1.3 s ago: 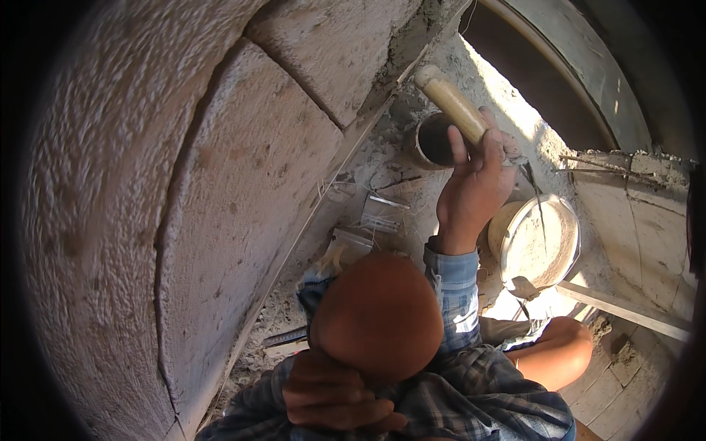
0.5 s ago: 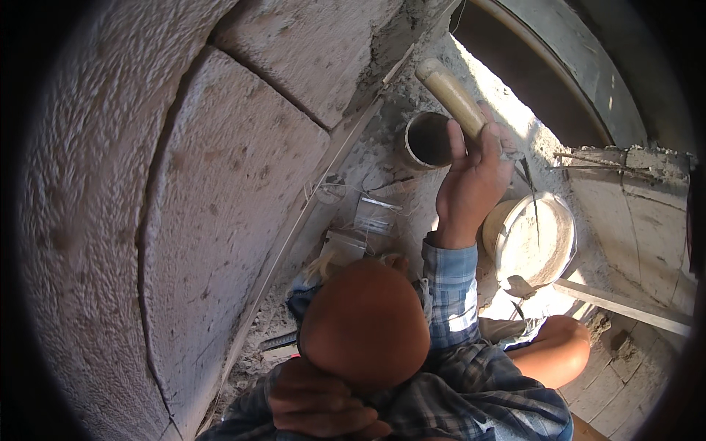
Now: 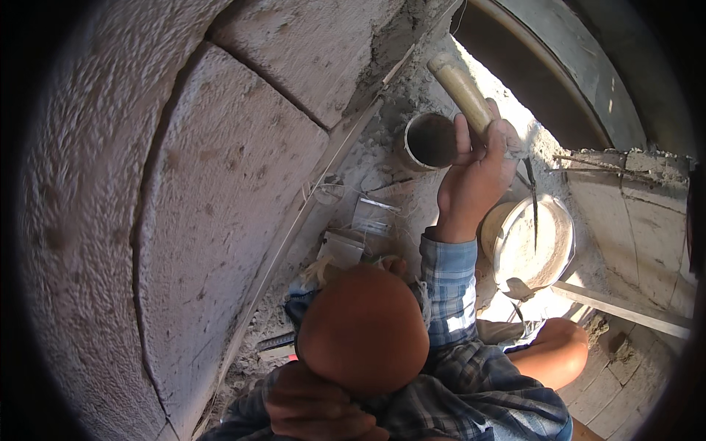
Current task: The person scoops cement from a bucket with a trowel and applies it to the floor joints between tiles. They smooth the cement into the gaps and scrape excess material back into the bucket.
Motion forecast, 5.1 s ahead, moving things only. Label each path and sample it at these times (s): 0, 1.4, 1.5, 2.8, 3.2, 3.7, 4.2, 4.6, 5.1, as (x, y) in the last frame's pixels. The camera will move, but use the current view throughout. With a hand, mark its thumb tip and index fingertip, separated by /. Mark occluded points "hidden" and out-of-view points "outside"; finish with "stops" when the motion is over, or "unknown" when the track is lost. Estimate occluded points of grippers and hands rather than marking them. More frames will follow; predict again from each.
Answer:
wooden-handled metal trowel: (503, 147) (510, 149) (509, 149) (517, 172) (486, 157) (521, 165) (517, 164) (488, 165) (480, 159)
left hand: (381, 421)/(369, 426) (390, 433)/(368, 428) (390, 432)/(368, 428) (390, 424)/(369, 429) (381, 427)/(365, 431) (382, 423)/(365, 425) (379, 430)/(363, 432) (407, 387)/(395, 387) (408, 380)/(396, 381)
right hand: (502, 127)/(497, 118) (507, 128)/(504, 117) (507, 128)/(503, 118) (506, 142)/(502, 127) (487, 136)/(484, 121) (519, 145)/(515, 135) (508, 137)/(507, 131) (482, 139)/(479, 133) (473, 134)/(475, 127)

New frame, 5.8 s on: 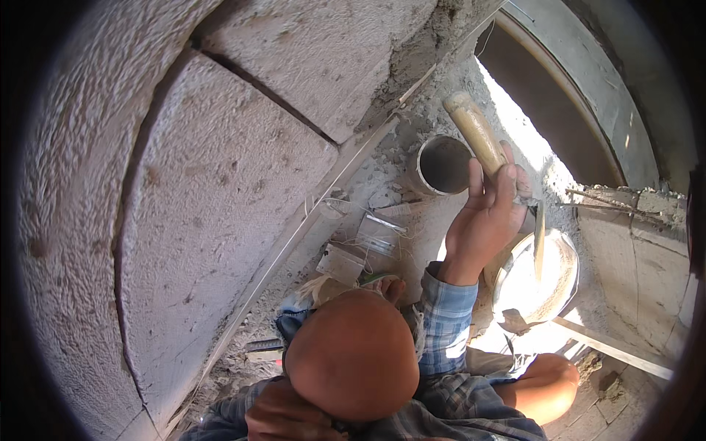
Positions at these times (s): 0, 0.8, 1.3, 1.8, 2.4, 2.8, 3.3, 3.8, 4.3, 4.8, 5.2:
wooden-handled metal trowel: (515, 196) (533, 196) (527, 192) (532, 199) (540, 202) (527, 197) (506, 177) (518, 188) (523, 194) (539, 206) (537, 203)
right hand: (515, 170)/(512, 159) (532, 166)/(530, 156) (524, 165)/(519, 153) (530, 170)/(525, 152) (539, 171)/(535, 160) (525, 166)/(525, 152) (501, 151)/(498, 137) (517, 166)/(515, 150) (521, 167)/(520, 155) (535, 169)/(532, 158) (536, 170)/(534, 161)

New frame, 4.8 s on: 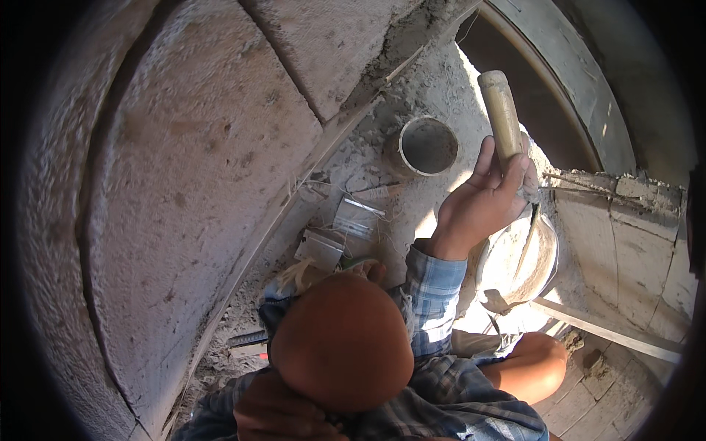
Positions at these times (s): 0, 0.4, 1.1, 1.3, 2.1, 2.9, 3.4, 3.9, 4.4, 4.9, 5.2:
wooden-handled metal trowel: (523, 187) (520, 185) (507, 170) (512, 170) (520, 175) (493, 149) (483, 147) (410, 105) (405, 118) (382, 133) (428, 148)
left hand: outside/(340, 440) (364, 437)/(342, 437) outside outside outside outside (358, 435)/(335, 427) outside/(311, 428) outside/(319, 423) (305, 422)/(276, 396) (280, 215)/(277, 189)
right hand: (519, 151)/(516, 141) (520, 153)/(517, 144) (504, 144)/(503, 136) (511, 148)/(511, 139) (522, 150)/(519, 140) (502, 126)/(498, 120) (490, 148)/(455, 148) (405, 106)/(387, 119) (403, 119)/(382, 128) (388, 143)/(374, 148) (420, 158)/(398, 156)

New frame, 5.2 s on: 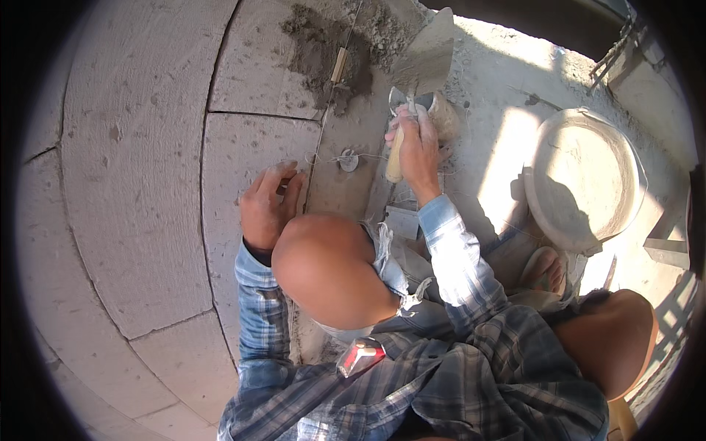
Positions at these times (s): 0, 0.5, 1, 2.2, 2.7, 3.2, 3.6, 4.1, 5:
wooden-handled metal trowel: (410, 104) (369, 151) hidden (544, 109) (501, 167) (345, 121) (300, 122) (622, 184) hidden
left hand: (300, 180)/(291, 166) (307, 165)/(321, 147) (329, 158)/(320, 138) (256, 232)/(246, 225) (297, 182)/(282, 168) (286, 257)/(273, 246) (272, 280)/(260, 278) (292, 212)/(279, 205) (323, 158)/(289, 139)
right hand: (402, 114)/(395, 121) (373, 158)/(379, 161) (561, 60)/(565, 44) (492, 108)/(508, 102) (495, 192)/(488, 173) (327, 119)/(330, 126) (271, 125)/(277, 130) (596, 211)/(591, 191) (616, 312)/(617, 309)

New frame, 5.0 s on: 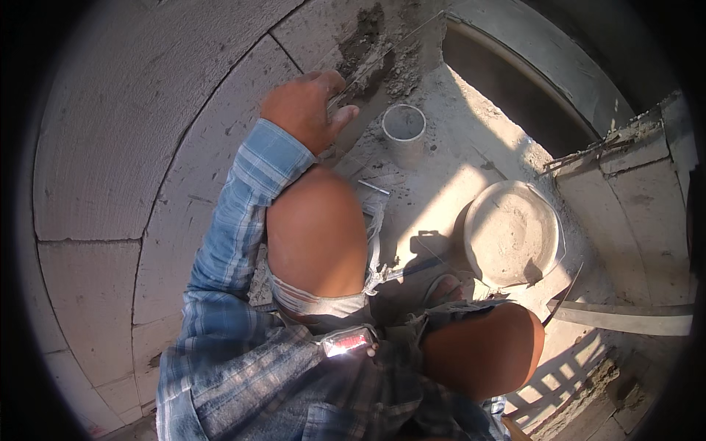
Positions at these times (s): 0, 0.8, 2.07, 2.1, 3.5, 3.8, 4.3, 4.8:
wooden-handled metal trowel: hidden (574, 158) (348, 142) (349, 143) (334, 132) (331, 130) (359, 116) (354, 114)
left hand: (349, 111)/(332, 90) (329, 104)/(330, 93) (323, 86)/(326, 81) stops
right hand: (513, 333)/(514, 333) (565, 174)/(569, 176) (352, 140)/(350, 145) (353, 141)/(352, 146) (340, 131)/(336, 142) (341, 127)/(337, 137) (356, 117)/(352, 129) (354, 114)/(350, 126)

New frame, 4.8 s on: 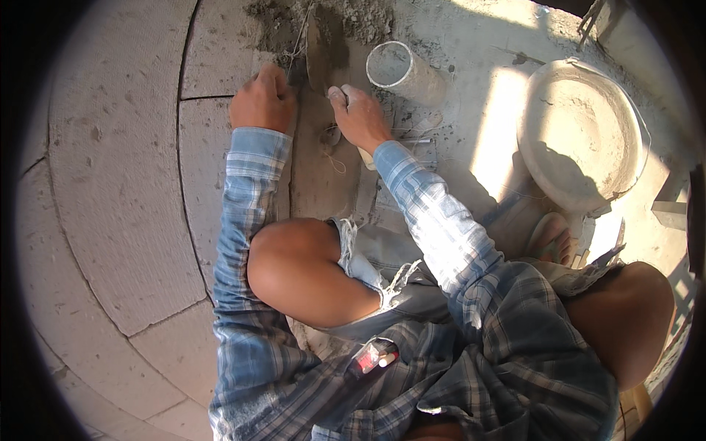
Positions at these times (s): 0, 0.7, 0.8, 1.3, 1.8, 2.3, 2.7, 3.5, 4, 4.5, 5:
wooden-handled metal trowel: (335, 92) (337, 73) (326, 85) (340, 96) (343, 113) (329, 99) (346, 105) (331, 96) (338, 89) (336, 96) (344, 86)
right hand: (333, 92)/(341, 104) (331, 77)/(339, 89) (325, 82)/(334, 95) (334, 97)/(340, 109) (339, 105)/(342, 117) (330, 101)/(337, 114) (337, 102)/(342, 114) (335, 94)/(341, 108) (331, 89)/(339, 103) (340, 94)/(347, 108) (340, 86)/(346, 98)

